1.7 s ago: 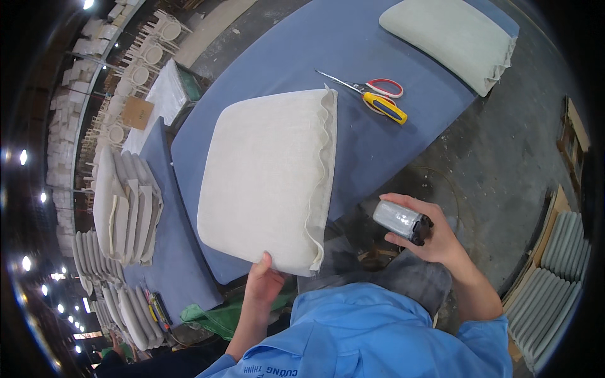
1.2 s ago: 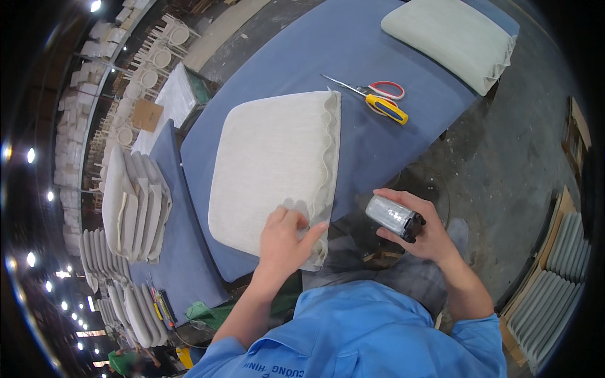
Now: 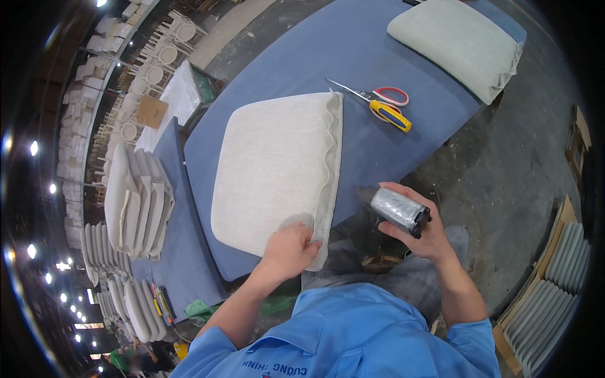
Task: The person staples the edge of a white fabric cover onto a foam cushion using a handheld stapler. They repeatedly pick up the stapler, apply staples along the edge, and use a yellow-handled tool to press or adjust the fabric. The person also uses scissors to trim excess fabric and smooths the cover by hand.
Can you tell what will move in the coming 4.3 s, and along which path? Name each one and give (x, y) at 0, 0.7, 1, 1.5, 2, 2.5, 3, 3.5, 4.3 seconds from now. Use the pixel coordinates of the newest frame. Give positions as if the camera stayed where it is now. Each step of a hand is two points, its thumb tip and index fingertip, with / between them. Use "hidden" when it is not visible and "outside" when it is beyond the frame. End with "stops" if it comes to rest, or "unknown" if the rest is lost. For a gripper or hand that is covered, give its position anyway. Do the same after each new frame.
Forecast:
white fabric-covered cushion: (279, 176) (278, 178) (276, 180) (276, 181) (274, 180) (276, 179) (279, 174) (270, 160) (237, 145)
silver pneumatic stapler: (399, 211) (411, 210) (420, 215) (411, 231) (407, 220) (441, 124) (400, 139) (376, 143) (381, 135)
left hand: (320, 242)/(304, 246) (325, 199)/(311, 213) (318, 192)/(308, 203) (327, 195)/(315, 201) (329, 237)/(311, 244) (330, 222)/(313, 226) (326, 250)/(308, 261) (246, 218)/(242, 234) (203, 202)/(205, 215)
right hand: (380, 228)/(383, 188) (387, 227)/(393, 184) (393, 232)/(402, 187) (383, 247)/(392, 201) (382, 235)/(389, 191) (424, 112)/(426, 106) (378, 142)/(381, 133) (348, 122)/(361, 128) (344, 153)/(350, 142)

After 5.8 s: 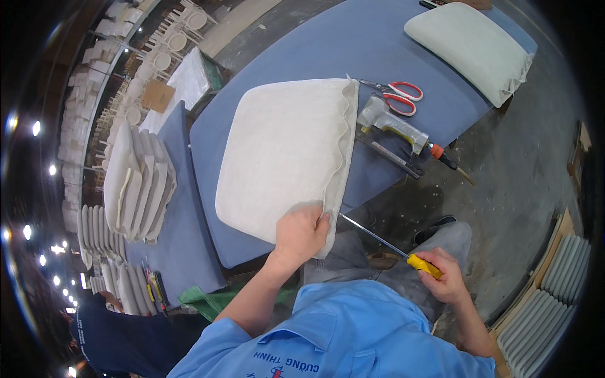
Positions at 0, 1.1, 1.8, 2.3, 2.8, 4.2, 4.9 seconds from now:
yellow-handled screwdriver: (414, 261) (417, 248) (418, 242) (403, 238) (413, 235) (413, 231) (413, 224)
right hand: (421, 275)/(418, 256) (429, 258)/(422, 240) (434, 253)/(425, 235) (427, 259)/(415, 231) (433, 250)/(423, 228) (419, 235)/(414, 225) (421, 228)/(415, 217)

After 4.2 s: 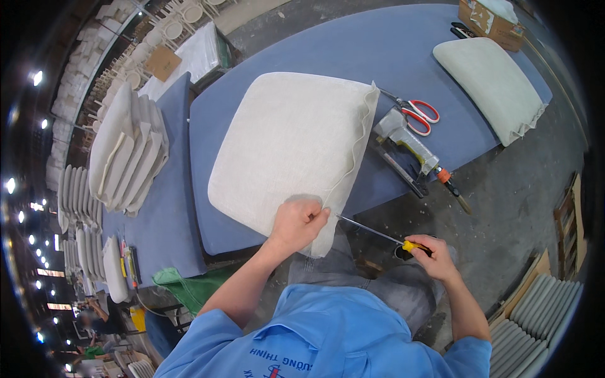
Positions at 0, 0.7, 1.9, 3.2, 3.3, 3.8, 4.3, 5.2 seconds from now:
white fabric-covered cushion: (293, 155) (295, 155) (296, 152) (294, 153) (286, 155) (289, 157) (241, 110) (205, 120)
yellow-handled screwdriver: (406, 246) (410, 239) (393, 265) (416, 285) (444, 243) (453, 126) stops
left hand: (328, 210)/(311, 220) (327, 210)/(311, 220) (323, 210)/(307, 221) (324, 214)/(319, 178) (296, 222)/(288, 193) (285, 239)/(301, 238) (173, 194)/(198, 186) (141, 178)/(130, 176)
right hand: (410, 250)/(406, 240) (413, 244)/(410, 232) (391, 256)/(386, 265) (409, 276)/(407, 280) (431, 245)/(434, 246) (406, 146)/(413, 133) (355, 73)/(356, 62) outside

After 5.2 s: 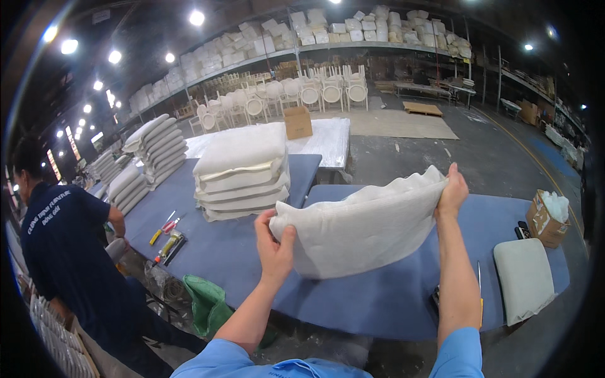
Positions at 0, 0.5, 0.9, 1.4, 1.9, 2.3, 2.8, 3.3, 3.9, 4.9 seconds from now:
white fabric-covered cushion: (361, 229) (375, 235) (366, 237) (372, 232) (398, 245) (425, 287) (423, 308) (424, 316) (375, 269) (361, 276)
left hand: (289, 223)/(274, 210) (319, 214)/(321, 211) (313, 204)/(321, 217) (305, 211)/(317, 214) (365, 281)/(358, 257) (394, 348)/(393, 340) outside (430, 346)/(407, 353) (399, 303)/(373, 308) (369, 317)/(357, 315)
right hand: (452, 163)/(442, 174) (464, 167)/(456, 182) (418, 192)/(432, 174) (352, 238)/(360, 206) (382, 276)/(405, 240) (436, 329)/(458, 286) (464, 340)/(461, 318) (448, 342)/(440, 328) (400, 291)/(391, 280) (472, 302)/(480, 297)

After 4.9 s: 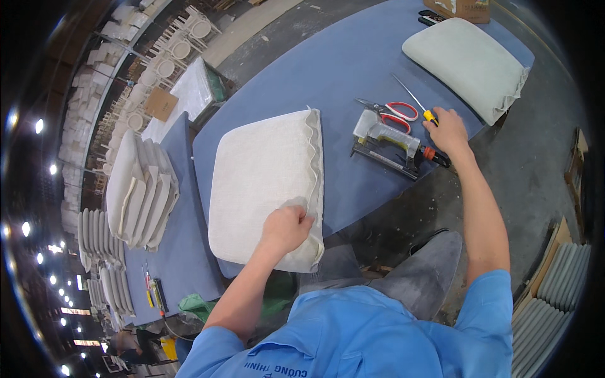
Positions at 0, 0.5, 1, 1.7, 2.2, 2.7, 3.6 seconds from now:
white fabric-covered cushion: (268, 187) (266, 190) (269, 190) (269, 185) (201, 114) (186, 168) (181, 209)
yellow-handled screwdriver: (428, 115) (428, 182) (394, 260) (443, 118) (441, 109) stops
left hand: (313, 218)/(302, 224) (309, 219)/(296, 227) (310, 213)/(299, 223) (304, 268)/(299, 236) (192, 180)/(170, 160) (131, 211)/(129, 193) (152, 258)/(151, 239)
right hand: (429, 119)/(436, 109) (420, 192)/(424, 174) (394, 269)/(395, 254) (440, 127)/(444, 114) (355, 123)/(358, 108) (217, 146)/(231, 96) (190, 242)/(161, 206)

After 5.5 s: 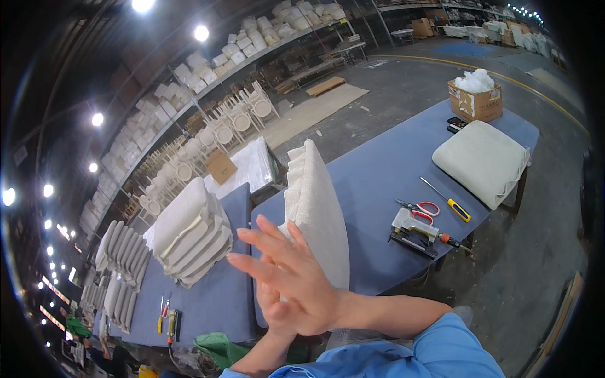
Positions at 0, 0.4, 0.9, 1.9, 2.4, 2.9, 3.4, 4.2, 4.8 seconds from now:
white fabric-covered cushion: (317, 213) (326, 235) (327, 233) (308, 237) (324, 237) (331, 236) (334, 229) (328, 229) (317, 230)
left hand: (266, 284)/(281, 246) (294, 291)/(317, 263) (303, 302)/(309, 271) (279, 283)/(288, 267) (312, 283)/(313, 290) (304, 256)/(317, 266) (286, 251)/(312, 241) (289, 258)/(311, 254) (302, 280)/(295, 251)
right hand: (265, 306)/(239, 249) (342, 201)/(335, 182) (325, 246)/(313, 204) (310, 239)/(314, 232) (322, 248)/(317, 236) (350, 232)/(344, 197) (333, 252)/(335, 207) (326, 285)/(328, 233) (313, 288)/(304, 251)

